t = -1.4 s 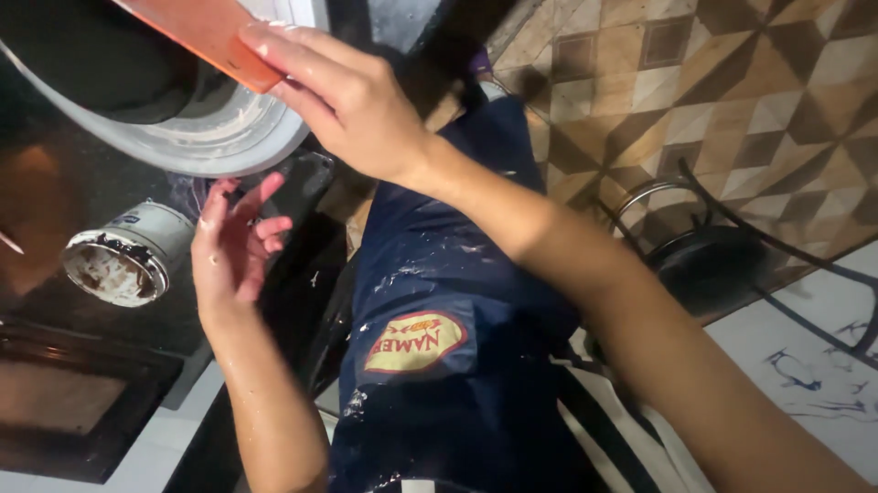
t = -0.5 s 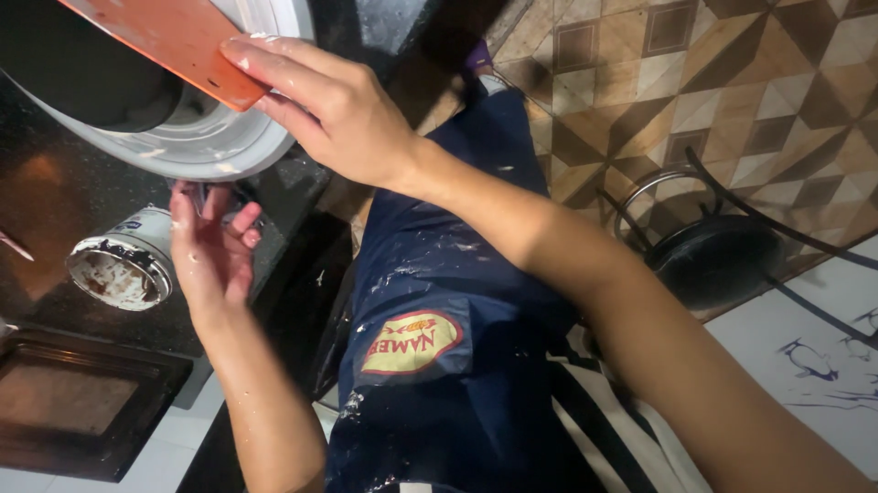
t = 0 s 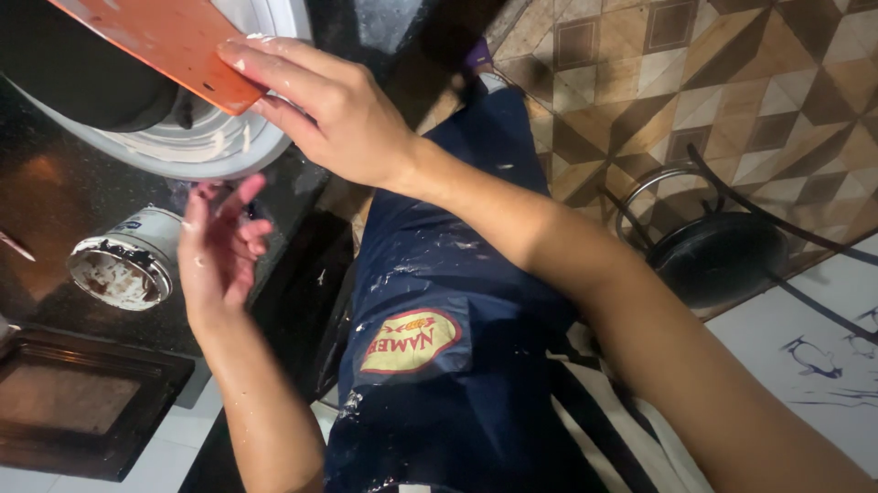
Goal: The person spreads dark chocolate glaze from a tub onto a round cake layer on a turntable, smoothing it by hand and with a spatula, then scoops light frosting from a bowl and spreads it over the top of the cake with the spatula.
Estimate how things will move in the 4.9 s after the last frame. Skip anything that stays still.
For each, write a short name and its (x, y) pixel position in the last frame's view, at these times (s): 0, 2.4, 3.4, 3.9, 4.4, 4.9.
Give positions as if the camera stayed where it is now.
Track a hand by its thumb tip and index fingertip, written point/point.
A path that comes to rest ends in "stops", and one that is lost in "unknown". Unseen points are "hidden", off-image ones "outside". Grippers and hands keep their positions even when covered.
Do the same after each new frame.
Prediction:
orange plastic scraper: (165, 42) (179, 45) stops
glossy dark glazed cake: (82, 63) (93, 65) (99, 63) stops
left hand: (179, 196)/(209, 184) (212, 193)/(230, 176) (184, 180)/(209, 176) (199, 184)/(226, 175) (175, 180)/(207, 165) (173, 176)/(208, 176)
right hand: (261, 105)/(232, 50) (265, 112)/(244, 57) stops

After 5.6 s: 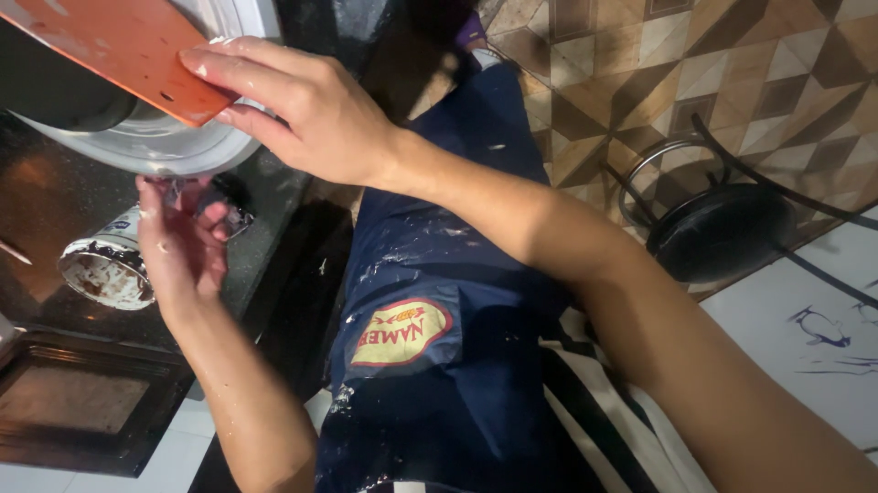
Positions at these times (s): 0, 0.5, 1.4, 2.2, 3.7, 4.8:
orange plastic scraper: (121, 51) (118, 52) (116, 58) (115, 65) (216, 160) (263, 187)
white round cake turntable: (134, 79) (132, 80) (131, 81) (127, 87) (137, 103) (137, 103)
glossy dark glazed cake: (58, 75) (56, 76) (51, 81) (48, 88) (95, 122) (95, 122)
white tub of chocolate glaze: (110, 264) (110, 264) (110, 264) (110, 264) (110, 264) (173, 291)
left hand: (141, 182)/(181, 164) (146, 183)/(181, 170) (149, 184)/(183, 182) (140, 189)/(178, 177) (278, 230)/(265, 223) (219, 261)/(185, 298)
right hand: (229, 114)/(196, 56) (226, 116)/(194, 59) (221, 122)/(188, 66) (223, 130)/(186, 74) (187, 264)/(164, 228) (258, 237)/(258, 224)

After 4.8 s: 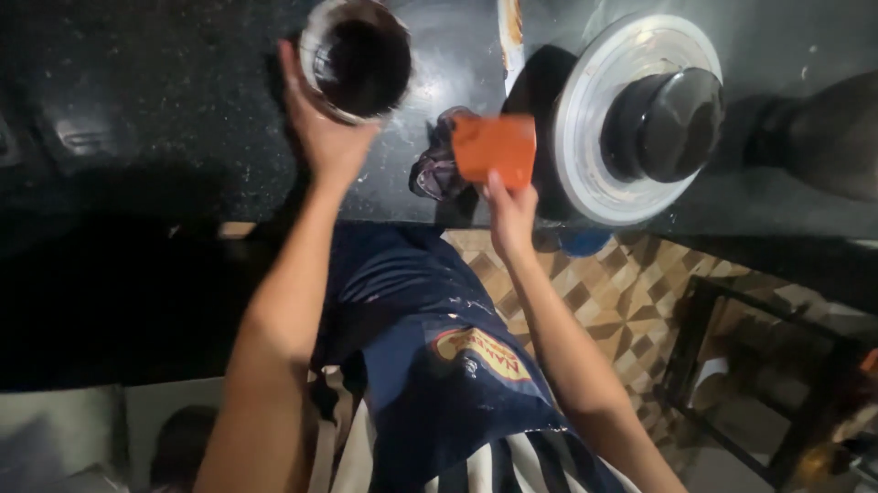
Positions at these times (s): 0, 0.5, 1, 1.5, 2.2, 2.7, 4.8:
orange plastic scraper: (494, 148) outside stops
white round cake turntable: (635, 120) (635, 120) (635, 120) (635, 120) (635, 120) (649, 105) (693, 50)
white tub of chocolate glaze: (355, 59) outside stops
dark purple cloth: (442, 157) (442, 157) (480, 136) (462, 134) (526, 134) stops
long metal icing spatula: (512, 47) (495, 71) (463, 108) (550, 219) (676, 251) (629, 183) (642, 89)
left hand: (385, 106)/(282, 46) (436, 205)/(440, 167) (496, 177)/(478, 144) (474, 134)/(451, 111) (505, 119)/(501, 101) (559, 132)/(548, 117) (171, 309)/(142, 294)
right hand: (492, 175)/(491, 166) (505, 195)/(521, 158) (483, 197)/(484, 190) (568, 268)/(560, 264) (667, 320)/(681, 290) (638, 218)/(656, 193) (642, 132)/(661, 111)

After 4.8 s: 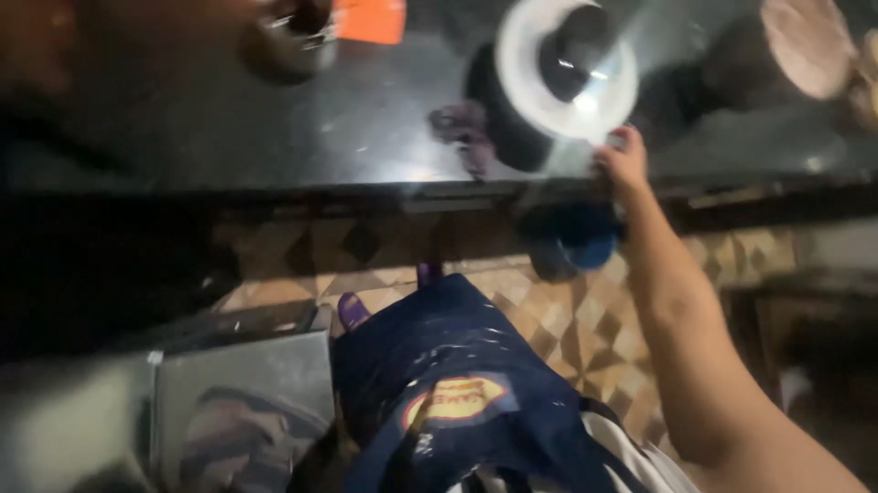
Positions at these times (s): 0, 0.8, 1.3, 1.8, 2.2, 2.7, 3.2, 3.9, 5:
glossy dark glazed cake: (579, 49) (579, 49) (626, 27) (624, 8) (505, 45) (464, 57) (460, 83) (506, 44) outside
long metal icing spatula: (593, 120) (611, 116) (600, 114) (586, 111) (515, 148) (490, 158) (508, 154) (574, 121) (784, 238)
square silver cake board: hidden hidden (480, 163) (546, 96) (524, 29) (475, 35) (484, 71) (581, 52) outside
right hand: (597, 150)/(611, 131) (611, 138)/(613, 146) (598, 136)/(598, 142) (586, 136)/(584, 142) (524, 173)/(524, 178) (501, 181)/(502, 184) (532, 208)/(521, 159) (612, 181)/(590, 129) (749, 302)/(770, 281)

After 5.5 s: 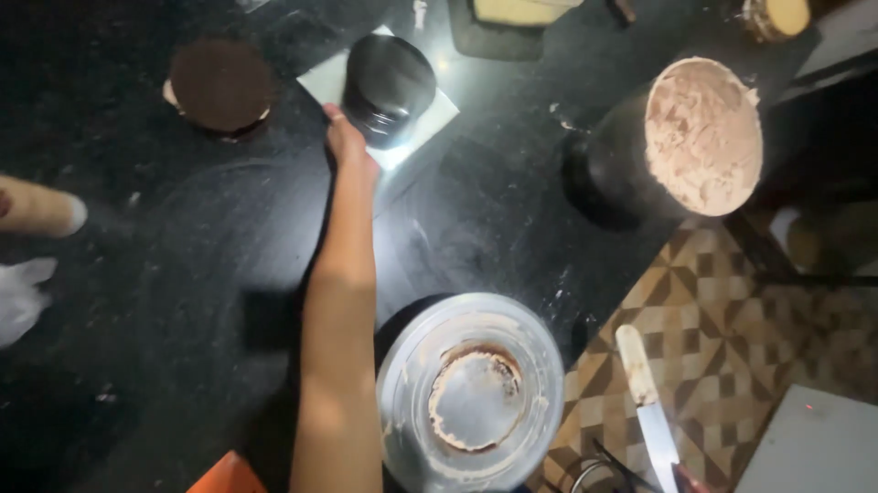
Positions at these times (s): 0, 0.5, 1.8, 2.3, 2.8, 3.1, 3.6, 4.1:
white round cake turntable: (471, 394) (471, 394) (471, 394) (471, 394) (415, 411) (401, 404) (404, 395) (385, 385)
glossy dark glazed cake: (388, 86) (366, 73) stops
dark purple cloth: hidden hidden outside (276, 412) (377, 390) (411, 403) (433, 413) (411, 436)
long metal icing spatula: (621, 366) (594, 396) (331, 466) (414, 487) (418, 315) (419, 243) (447, 233) (464, 206)
square silver cake board: (379, 97) (384, 114) stops
left hand: (325, 100)/(352, 100) (350, 134)/(358, 130) outside (273, 391)/(207, 414) (381, 355)/(301, 357) (446, 404)/(407, 352) (437, 399)/(411, 344) (424, 420)/(401, 365)

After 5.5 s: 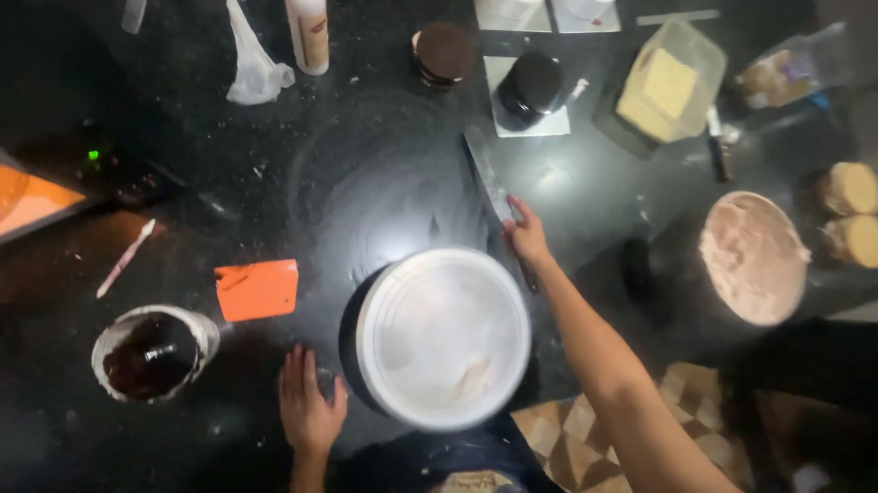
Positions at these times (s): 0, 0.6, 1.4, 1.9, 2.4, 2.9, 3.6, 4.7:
dark purple cloth: (322, 385) (324, 394) (358, 358) stops
long metal icing spatula: (494, 192) (451, 101) (551, 343) (586, 379) (595, 311) stops
unglazed round chocolate layer cake: (443, 56) (423, 43) (523, 278) (455, 297) (455, 297) (464, 298) stops
left hand: (339, 379)/(308, 353) (339, 391)/(307, 366) (481, 317)/(473, 297) (423, 338)/(426, 323) (415, 303)/(402, 274) (462, 320)/(416, 270) (438, 279)/(431, 246) (460, 279)/(452, 251)
right hand: (503, 222)/(507, 197) (460, 132)/(466, 107) (561, 374)/(560, 344) (613, 427)/(604, 398) (546, 292)/(543, 269) (532, 281)/(513, 246) (550, 291)/(531, 255) (565, 293)/(554, 255)

